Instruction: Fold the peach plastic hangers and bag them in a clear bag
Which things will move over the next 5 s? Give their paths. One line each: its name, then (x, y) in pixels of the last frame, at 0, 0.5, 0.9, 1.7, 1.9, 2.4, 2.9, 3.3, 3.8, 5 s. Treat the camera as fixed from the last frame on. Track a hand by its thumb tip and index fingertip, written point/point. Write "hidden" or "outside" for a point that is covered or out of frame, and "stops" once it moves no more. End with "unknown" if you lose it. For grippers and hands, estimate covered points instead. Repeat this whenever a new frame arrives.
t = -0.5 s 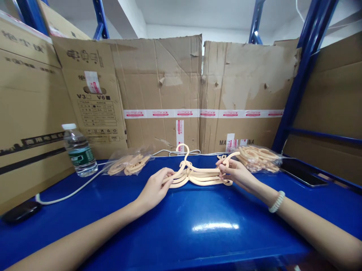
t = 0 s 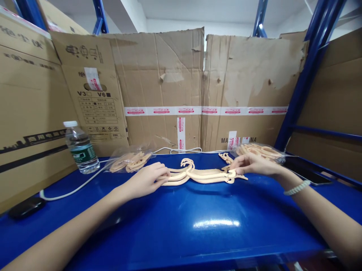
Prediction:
peach plastic hanger: (189, 178) (189, 178) (189, 178) (189, 178) (189, 178) (189, 178) (189, 178) (193, 180) (196, 168) (196, 168)
peach plastic hanger: (189, 174) (189, 174) (189, 174) (189, 174) (189, 174) (189, 174) (189, 174) (194, 175) (197, 165) (194, 164)
peach plastic hanger: (189, 171) (189, 171) (189, 171) (189, 171) (189, 171) (189, 171) (189, 171) (194, 171) (197, 162) (194, 161)
peach plastic hanger: (191, 168) (190, 170) (190, 168) (190, 167) (190, 167) (190, 167) (190, 167) (193, 167) (196, 158) (194, 158)
left hand: (167, 178)/(169, 179) (168, 183)/(168, 189) (167, 182)/(167, 187) (173, 185)/(175, 184) (173, 186)/(175, 185) (173, 185)/(175, 186) (174, 186)/(177, 183) (179, 185)/(176, 167) (186, 172)/(181, 161) (180, 190)/(185, 189)
right hand: (235, 174)/(231, 173) (238, 180)/(236, 180) (238, 174)/(237, 174) (221, 162)/(215, 159) (214, 160)/(206, 155) (234, 162)/(213, 151) (212, 156)/(205, 150) (210, 183)/(208, 166) (210, 171)/(211, 159) (226, 159)/(218, 159)

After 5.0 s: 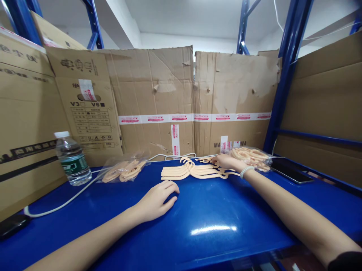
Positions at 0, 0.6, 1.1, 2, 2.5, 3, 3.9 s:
peach plastic hanger: (190, 173) (190, 173) (190, 173) (190, 173) (192, 168) (197, 164) (197, 168)
small peach hanger extension arm: (215, 159) (213, 160) (205, 146) (149, 174) (148, 173) (155, 171) (155, 174)
left hand: (175, 197)/(180, 195) (175, 198)/(180, 196) (178, 196)/(183, 192) (165, 177)/(163, 175) (161, 174)/(158, 173) (165, 176)/(160, 177) (165, 180)/(158, 178)
right hand: (219, 163)/(212, 164) (215, 166)/(213, 164) (211, 155)/(199, 150) (201, 177)/(203, 178) (200, 176)/(204, 175) (203, 173)/(207, 170) (202, 174)/(203, 171)

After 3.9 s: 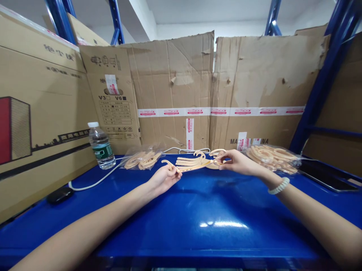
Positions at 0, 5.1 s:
peach plastic hanger: (213, 163) (206, 174)
small peach hanger extension arm: (171, 165) (167, 183)
right hand: (218, 168)/(219, 166) (218, 183)/(214, 179)

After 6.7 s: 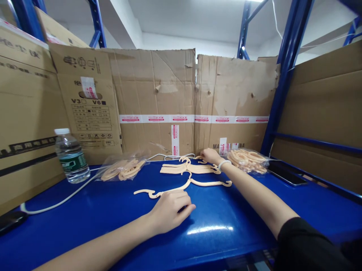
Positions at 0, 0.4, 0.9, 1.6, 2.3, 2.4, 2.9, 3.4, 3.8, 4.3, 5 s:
peach plastic hanger: (187, 167) (187, 167) (187, 167) (188, 169) (188, 163) (191, 161) (193, 161) (193, 164) (191, 160) (193, 155) (192, 181)
small peach hanger extension arm: (200, 157) (202, 151) (181, 180) (153, 165) (147, 164) (147, 163) (151, 163) (151, 165) (148, 166) (147, 166) (148, 190)
left hand: (194, 204)/(188, 212) (191, 196)/(189, 202) (192, 186)/(190, 185) (163, 165)/(160, 168) (159, 167)/(157, 166) (158, 167)/(156, 166) (161, 170)/(158, 169) (161, 173)/(157, 171) (160, 175)/(155, 171) (173, 182)/(165, 184) (190, 217)/(193, 205)
right hand: (200, 158)/(201, 156) (200, 152)/(203, 156) (186, 181)/(189, 180) (207, 170)/(205, 170) (206, 170)/(208, 170) (206, 167)/(209, 168) (206, 167)/(207, 165) (206, 168)/(207, 168) (205, 173)/(207, 171) (208, 170)/(207, 168) (215, 191)/(213, 190)

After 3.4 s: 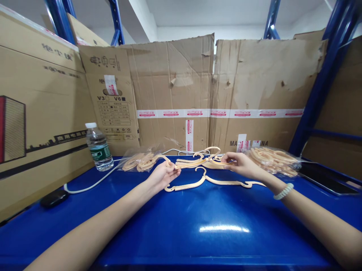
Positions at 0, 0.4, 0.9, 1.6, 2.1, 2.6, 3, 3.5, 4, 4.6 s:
peach plastic hanger: (208, 160) (206, 157) (209, 151) (207, 178) (207, 176) stops
small peach hanger extension arm: (166, 159) (163, 160) (163, 159) (163, 183) (163, 179) (164, 177) (159, 175) (157, 175) (156, 175) (163, 175)
left hand: (176, 167)/(172, 165) (175, 169)/(170, 166) (188, 178)/(180, 179) (206, 214)/(208, 202) (204, 207)/(204, 197) (205, 209)/(204, 193) (184, 183)/(186, 176) (181, 181)/(184, 179) (179, 180)/(182, 178) (196, 196)/(203, 199)
right hand: (223, 166)/(224, 165) (222, 171)/(224, 169) (226, 168)/(224, 166) (232, 190)/(231, 189) (234, 182)/(231, 177) (235, 188)/(232, 181) (235, 187)/(232, 181) (238, 186)/(234, 180) (236, 185)/(234, 180) (234, 179)/(232, 174)

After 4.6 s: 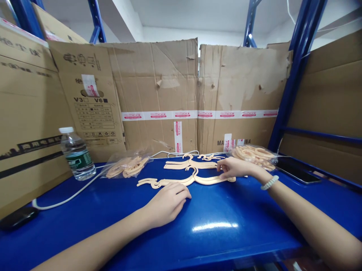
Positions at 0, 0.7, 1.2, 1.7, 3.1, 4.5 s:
peach plastic hanger: (191, 164) (191, 164) (191, 164) (191, 164) (191, 164) (199, 155)
small peach hanger extension arm: (210, 156) (210, 156) (209, 156) (211, 156) (173, 175) (146, 166)
left hand: (184, 199)/(192, 200) (185, 198)/(193, 201) (185, 200)/(192, 202) (185, 199)/(192, 201) (185, 176)/(179, 182) (163, 167)/(158, 171)
right hand: (221, 178)/(219, 173) (220, 161)/(217, 158) (212, 161)/(210, 161) (212, 162)/(209, 160) (195, 179)/(191, 182) (213, 168)/(212, 167)

